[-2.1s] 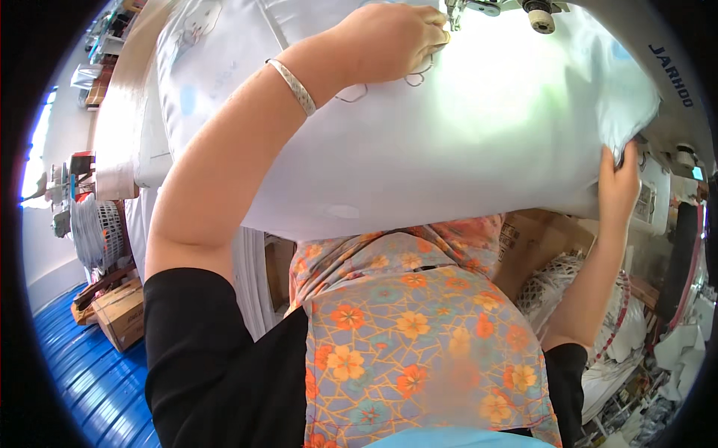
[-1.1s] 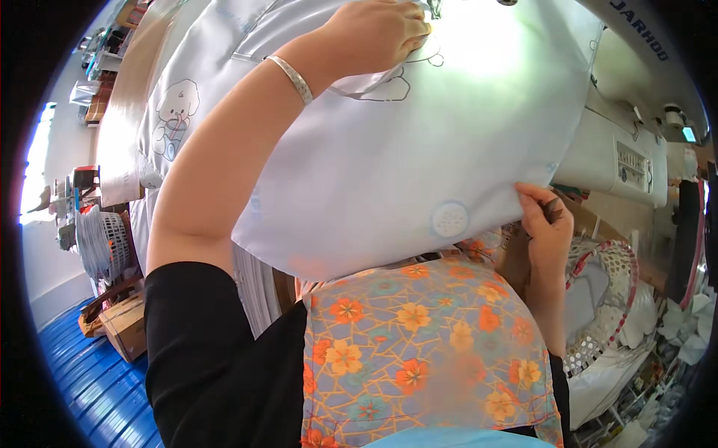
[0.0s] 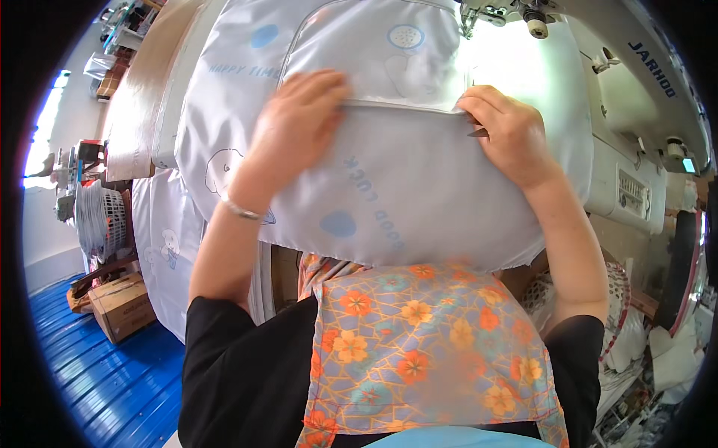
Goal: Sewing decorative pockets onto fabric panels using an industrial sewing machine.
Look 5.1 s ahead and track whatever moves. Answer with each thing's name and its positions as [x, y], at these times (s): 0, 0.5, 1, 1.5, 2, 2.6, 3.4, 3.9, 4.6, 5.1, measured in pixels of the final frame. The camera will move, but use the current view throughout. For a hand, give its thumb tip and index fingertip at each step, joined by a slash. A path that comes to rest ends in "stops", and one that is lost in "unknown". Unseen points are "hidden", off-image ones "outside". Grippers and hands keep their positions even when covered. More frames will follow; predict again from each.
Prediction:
white printed fabric panel with pocket: [387, 123] [387, 122] [385, 108] [386, 107] [387, 92] [393, 73] [349, 68] [344, 79] [348, 51] outside
small dark thread snips: [479, 132] [476, 140] [477, 121] [481, 120] [478, 95] [485, 68] [377, 56] [500, 80] [587, 122] [581, 72]
left hand: [334, 112]/[345, 90] [270, 111]/[288, 93] [271, 92]/[290, 74] [267, 90]/[284, 72] [273, 64]/[290, 49] [283, 39]/[299, 27] [286, 45]/[282, 31] [291, 33]/[291, 33] [402, 187]/[423, 154] outside
right hand: [480, 118]/[466, 106] [480, 126]/[467, 113] [478, 111]/[466, 97] [481, 111]/[473, 102] [480, 90]/[469, 75] [486, 66]/[474, 49] [382, 65]/[372, 39] [309, 37]/[319, 27] [572, 117]/[579, 101] [577, 59]/[573, 59]

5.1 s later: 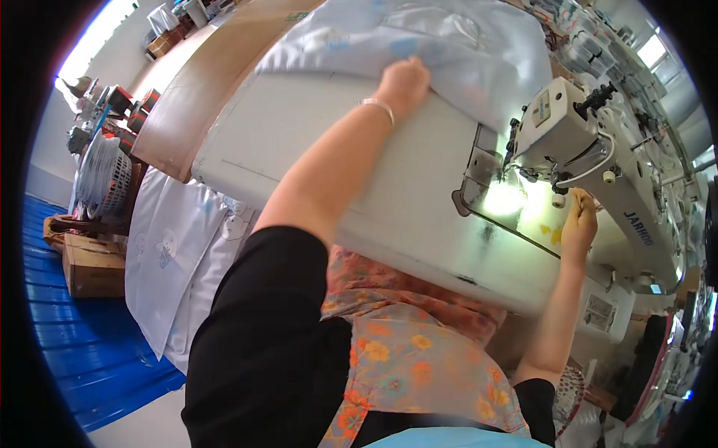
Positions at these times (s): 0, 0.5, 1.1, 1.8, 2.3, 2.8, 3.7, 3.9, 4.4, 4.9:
white printed fabric panel: [166, 246] [166, 246] [160, 274] [168, 255] [155, 267] [152, 233] [148, 144] [260, 171] [321, 227] [356, 200]
small dark thread snips: [579, 206] hidden hidden hidden hidden hidden [544, 253] [526, 254] [493, 269] [453, 285]
left hand: [414, 86]/[414, 82] [393, 230]/[404, 201] [201, 283]/[188, 272] [118, 245]/[110, 246] [190, 259]/[170, 252] [145, 253]/[145, 255] unknown
right hand: [579, 195]/[576, 193] [585, 196]/[582, 191] [580, 224]/[581, 213] [582, 230]/[583, 221] [584, 230]/[585, 222] [584, 237]/[584, 229] [543, 253]/[546, 243] [520, 248]/[525, 234] [427, 266]/[403, 238] [463, 281]/[449, 266]

